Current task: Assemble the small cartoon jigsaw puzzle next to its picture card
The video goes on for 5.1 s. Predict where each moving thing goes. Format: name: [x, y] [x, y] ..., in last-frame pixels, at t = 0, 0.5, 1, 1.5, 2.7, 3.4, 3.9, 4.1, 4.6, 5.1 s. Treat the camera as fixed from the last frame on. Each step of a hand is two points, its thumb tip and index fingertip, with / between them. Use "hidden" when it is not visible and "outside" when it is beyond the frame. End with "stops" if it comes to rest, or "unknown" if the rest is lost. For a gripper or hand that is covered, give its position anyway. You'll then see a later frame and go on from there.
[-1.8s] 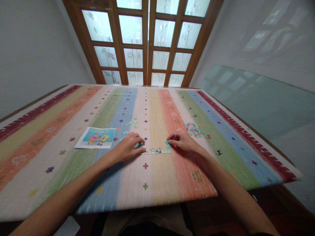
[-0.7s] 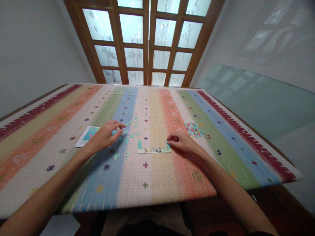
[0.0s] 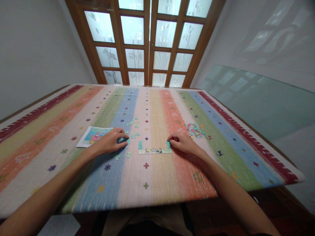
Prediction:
turquoise puzzle piece: [128, 141] [134, 144] [159, 144] [162, 144] [168, 139] stops
left hand: [127, 143]/[129, 140] [133, 145]/[130, 145] [156, 145]/[160, 143] [162, 152]/[162, 145] [143, 152]/[143, 151] stops
right hand: [172, 142]/[167, 144] [170, 137]/[168, 138] [164, 148]/[162, 149] [164, 146]/[164, 148] [169, 137]/[170, 139] [169, 139]/[168, 139] [170, 139]/[169, 140] stops

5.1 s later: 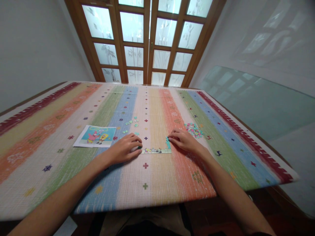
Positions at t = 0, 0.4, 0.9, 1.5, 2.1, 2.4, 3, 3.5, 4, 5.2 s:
left hand: [141, 150]/[142, 150] [141, 150]/[142, 150] [142, 151]/[142, 150] [140, 151]/[144, 138] [128, 133]/[132, 126] [131, 135]/[133, 133] [134, 134]/[134, 134] [123, 127]/[124, 127] [122, 126]/[123, 124] [135, 125]/[135, 125]
right hand: [170, 139]/[167, 141] [169, 139]/[168, 141] [169, 138]/[168, 139] [170, 155]/[163, 132] [168, 153]/[162, 134] [169, 152]/[162, 135] [169, 153]/[161, 136] [169, 153]/[162, 136] stops

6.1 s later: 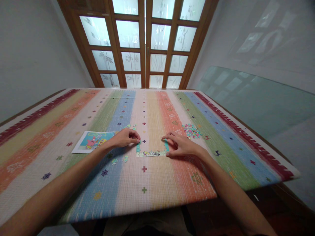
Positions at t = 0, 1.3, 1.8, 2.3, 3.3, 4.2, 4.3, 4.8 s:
left hand: [139, 141]/[138, 143] [139, 142]/[138, 144] [137, 147]/[138, 149] [137, 153]/[140, 150] [138, 152]/[139, 151] [138, 157]/[139, 154] [138, 156]/[140, 152] [137, 159]/[139, 142]

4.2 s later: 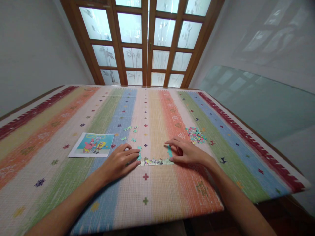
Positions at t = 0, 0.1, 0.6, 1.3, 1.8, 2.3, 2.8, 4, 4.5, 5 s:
left hand: [139, 162]/[140, 159] [139, 162]/[141, 156] [138, 164]/[140, 146] [130, 151]/[134, 143] [116, 145]/[120, 143] [119, 149]/[119, 148] [119, 151]/[120, 148] [126, 149]/[126, 147] [129, 148]/[131, 141] [132, 146]/[134, 130]
right hand: [172, 158]/[165, 147] [172, 158]/[165, 146] [173, 164]/[165, 146] [174, 149]/[166, 145] [174, 143]/[171, 143] stops

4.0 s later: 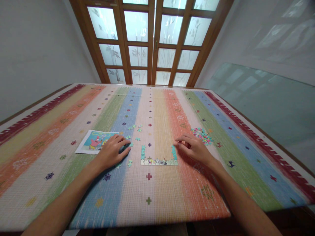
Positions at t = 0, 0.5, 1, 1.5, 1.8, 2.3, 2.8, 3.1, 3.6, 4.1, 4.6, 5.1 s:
pale green puzzle piece: [118, 165] [118, 165] [118, 165] [118, 165] [118, 165] [121, 158] [123, 154] stops
turquoise puzzle piece: [124, 146] [124, 146] [124, 146] [124, 146] [124, 146] [124, 146] [124, 146] [124, 147] [128, 141] [142, 141] stops
left hand: [130, 148]/[130, 145] [133, 146]/[135, 139] [136, 144]/[138, 129] [127, 131]/[130, 130] [121, 160]/[124, 155] [122, 160]/[122, 159] [124, 148]/[122, 148] [123, 148]/[121, 148] [128, 144]/[126, 144] [141, 141]/[141, 143] stops

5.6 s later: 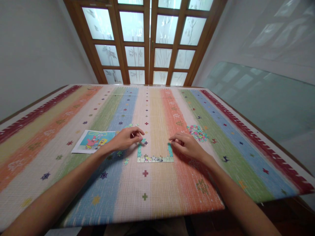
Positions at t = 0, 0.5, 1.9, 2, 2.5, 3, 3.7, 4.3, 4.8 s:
turquoise puzzle piece: [144, 140] [163, 147] [168, 141] stops
left hand: [142, 138]/[143, 137] [163, 145]/[160, 143] [141, 155]/[138, 149] [141, 155]/[138, 149] [141, 155]/[139, 150] [141, 154]/[138, 150] [139, 150]/[137, 147] [121, 135]/[123, 136] [127, 127]/[129, 126]
right hand: [172, 142]/[169, 143] [166, 147]/[162, 147] [170, 141]/[169, 142] [170, 141]/[169, 142] [170, 141]/[168, 142] [170, 144]/[167, 141] [172, 159]/[164, 141] stops

